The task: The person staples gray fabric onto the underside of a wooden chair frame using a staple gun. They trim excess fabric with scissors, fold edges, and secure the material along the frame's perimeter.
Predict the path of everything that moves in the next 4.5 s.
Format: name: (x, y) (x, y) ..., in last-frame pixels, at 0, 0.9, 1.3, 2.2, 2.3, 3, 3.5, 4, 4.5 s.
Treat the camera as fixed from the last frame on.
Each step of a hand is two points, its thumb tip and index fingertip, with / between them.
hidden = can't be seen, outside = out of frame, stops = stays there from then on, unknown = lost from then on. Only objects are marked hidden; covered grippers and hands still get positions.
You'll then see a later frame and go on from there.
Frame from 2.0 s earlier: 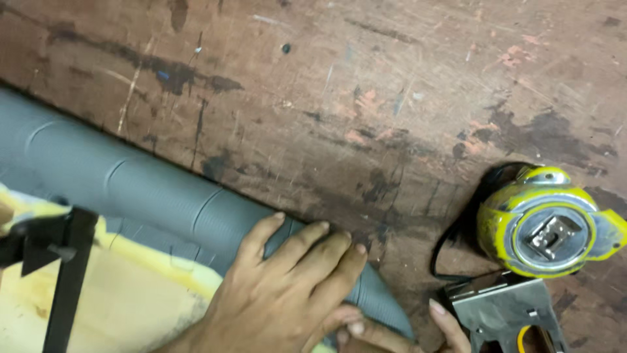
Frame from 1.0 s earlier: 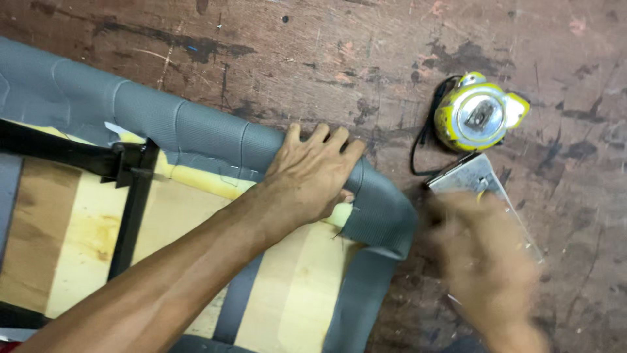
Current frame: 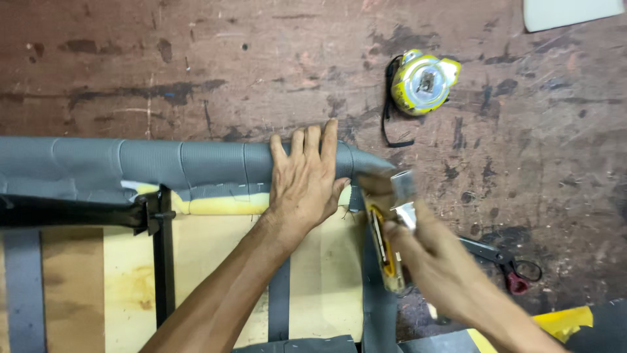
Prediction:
metal staple gun with yellow grip: (390, 227) (379, 231) (378, 231) (371, 214) (371, 207) (504, 254) (460, 184) (454, 159) (454, 159)
gray upholstery fabric: (245, 165) (252, 160) (251, 161) (253, 163) (254, 162) (253, 159) (268, 174) (285, 165) (290, 160)
left hand: (345, 181)/(329, 118) (335, 213)/(338, 169) (318, 198)/(317, 195) (324, 207)/(325, 202) (325, 207)/(325, 202) (363, 197)/(381, 179) (354, 216)/(369, 204) (358, 198)/(369, 192) (374, 195)/(373, 182)
right hand: (390, 226)/(392, 229) (370, 212)/(367, 213) (367, 209)/(374, 231) (349, 209)/(357, 214) (345, 203)/(348, 199) (516, 260)/(495, 257) (455, 202)/(479, 175) (407, 218)/(411, 198) (405, 196)/(395, 185)

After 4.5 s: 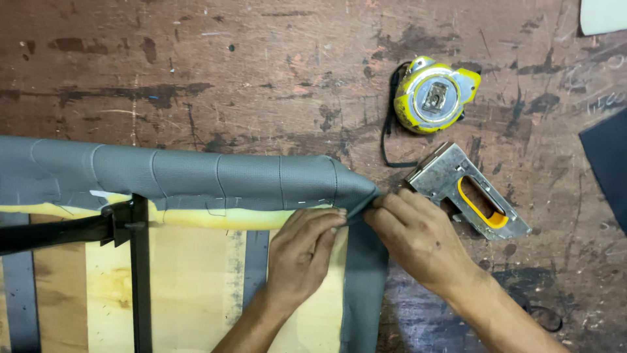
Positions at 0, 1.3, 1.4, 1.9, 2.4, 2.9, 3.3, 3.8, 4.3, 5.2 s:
metal staple gun with yellow grip: (466, 193) (466, 193) (466, 193) (466, 193) (466, 193) (466, 193) (460, 166) (446, 178) (377, 197) (355, 177)
gray upholstery fabric: (255, 181) (251, 175) (251, 172) (254, 173) (249, 174) (252, 171) (261, 158) (256, 140) (259, 127) (254, 123)
left hand: (341, 228)/(342, 215) (331, 217)/(326, 207) (332, 213)/(326, 204) (337, 229)/(321, 212) (341, 238)/(346, 242) (361, 233)/(358, 227) (363, 218)/(351, 219) (347, 208)/(340, 201) (345, 211)/(339, 194) (346, 213)/(332, 215)
right hand: (382, 230)/(369, 219) (343, 243)/(360, 222) (347, 240)/(354, 231) (350, 253)/(349, 228) (351, 256)/(349, 239) (445, 213)/(446, 191) (451, 220)/(475, 163) (475, 217)/(468, 171) (395, 229)/(418, 202) (365, 209)/(399, 185)

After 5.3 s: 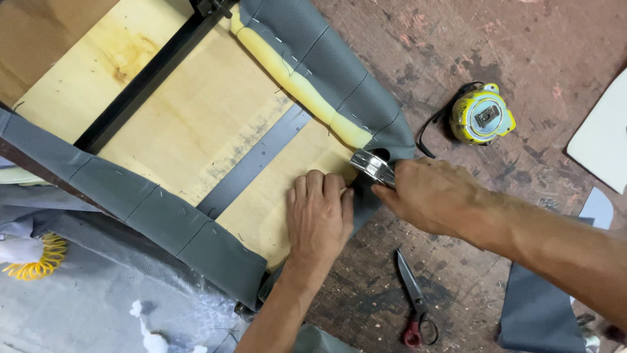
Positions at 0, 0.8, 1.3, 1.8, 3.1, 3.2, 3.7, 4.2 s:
metal staple gun with yellow grip: (377, 169) (401, 182) (382, 152) (449, 197) (426, 190) (426, 193) (430, 176) (321, 143)
gray upholstery fabric: (335, 71) (335, 66) (328, 67) (327, 70) (334, 59) (333, 58) (329, 60) (324, 49)
left hand: (351, 194)/(340, 189) (345, 193)/(339, 187) (343, 191)/(336, 182) (347, 189)/(332, 184) (348, 196)/(337, 194) (348, 195)/(336, 192) (344, 188)/(333, 181) (342, 183)/(332, 171)
right hand: (377, 192)/(410, 187) (429, 180)/(413, 154) (452, 148)/(371, 143) (504, 205)/(442, 195) (452, 154)/(434, 150) (441, 157)/(425, 155) (459, 176)/(430, 147) (262, 112)/(315, 135)

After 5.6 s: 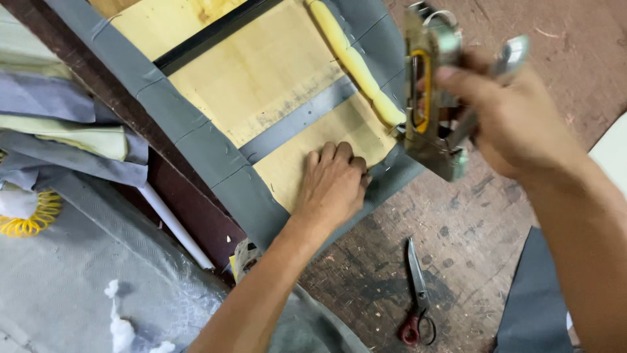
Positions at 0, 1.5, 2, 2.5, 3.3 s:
metal staple gun with yellow grip: (439, 96) (367, 133) (375, 125) (355, 141) (367, 132)
gray upholstery fabric: (380, 51) (393, 57) (388, 43) (392, 59) (415, 46)
left hand: (366, 179)/(357, 172) (348, 168)/(344, 147) (361, 186)/(349, 168) (339, 182)/(336, 160) (330, 174)/(332, 157)
right hand: (449, 78)/(435, 74) (324, 81)/(354, 103) (345, 82)/(363, 108) (322, 100)/(337, 125) (319, 91)/(349, 122)

